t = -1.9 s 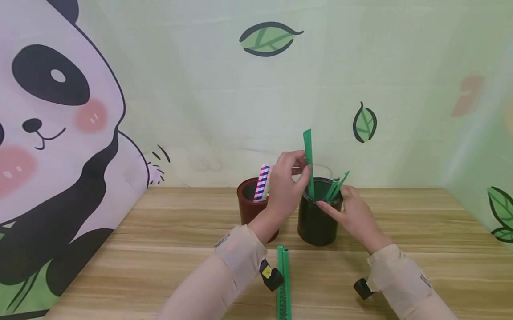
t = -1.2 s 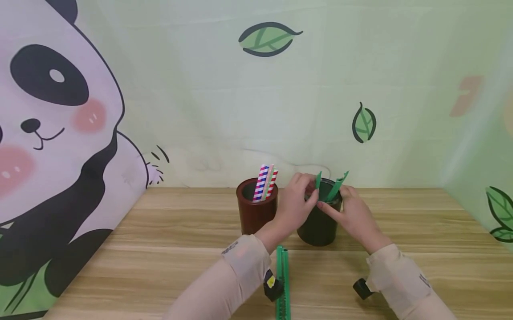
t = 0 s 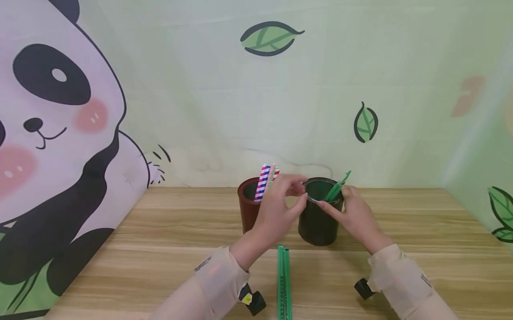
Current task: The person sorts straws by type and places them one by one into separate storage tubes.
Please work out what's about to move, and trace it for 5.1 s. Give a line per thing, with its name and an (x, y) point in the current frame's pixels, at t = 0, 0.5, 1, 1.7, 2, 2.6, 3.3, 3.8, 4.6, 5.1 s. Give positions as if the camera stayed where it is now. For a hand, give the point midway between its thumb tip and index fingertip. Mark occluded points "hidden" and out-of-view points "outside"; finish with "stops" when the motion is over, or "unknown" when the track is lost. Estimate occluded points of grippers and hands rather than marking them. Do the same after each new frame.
green wrapped straw: (282, 287) (282, 287) (282, 287) (282, 287) (282, 287) (286, 289) (287, 289) (286, 289) (278, 287) (275, 276)
left hand: (300, 186) (288, 208) (282, 236) (280, 262) (280, 265) (280, 267) (281, 267) (281, 265) (277, 264) (277, 251)

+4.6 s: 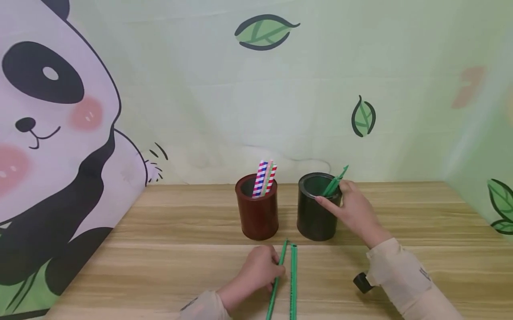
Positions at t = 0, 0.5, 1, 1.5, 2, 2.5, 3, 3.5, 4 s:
green wrapped straw: (277, 284) (273, 273) (274, 259) (282, 226) (285, 181) (279, 155) (302, 163) (315, 174) (319, 181)
left hand: (276, 260) (276, 247) (276, 226) (279, 200) (275, 167) (267, 147) (293, 156) (308, 167) (313, 180)

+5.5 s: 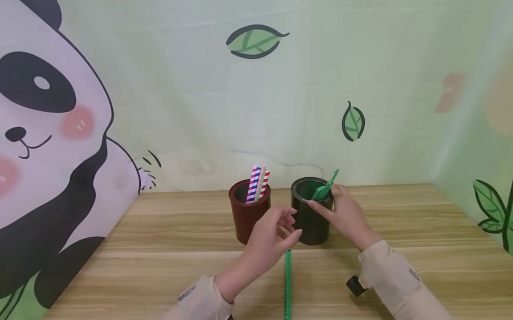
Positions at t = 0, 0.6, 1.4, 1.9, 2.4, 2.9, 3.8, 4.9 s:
green wrapped straw: (289, 289) (289, 289) (289, 289) (286, 288) (282, 288) (283, 288) (280, 260) (278, 150)
left hand: (292, 217) (284, 248) (283, 269) (281, 270) (278, 269) (280, 269) (277, 225) (270, 139)

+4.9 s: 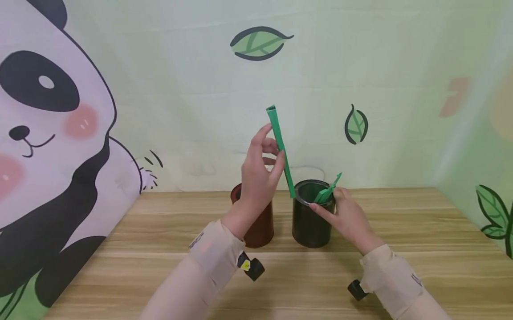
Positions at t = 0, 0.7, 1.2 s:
green wrapped straw: (282, 153) (302, 166) (308, 178)
left hand: (274, 141) (294, 155) (301, 175)

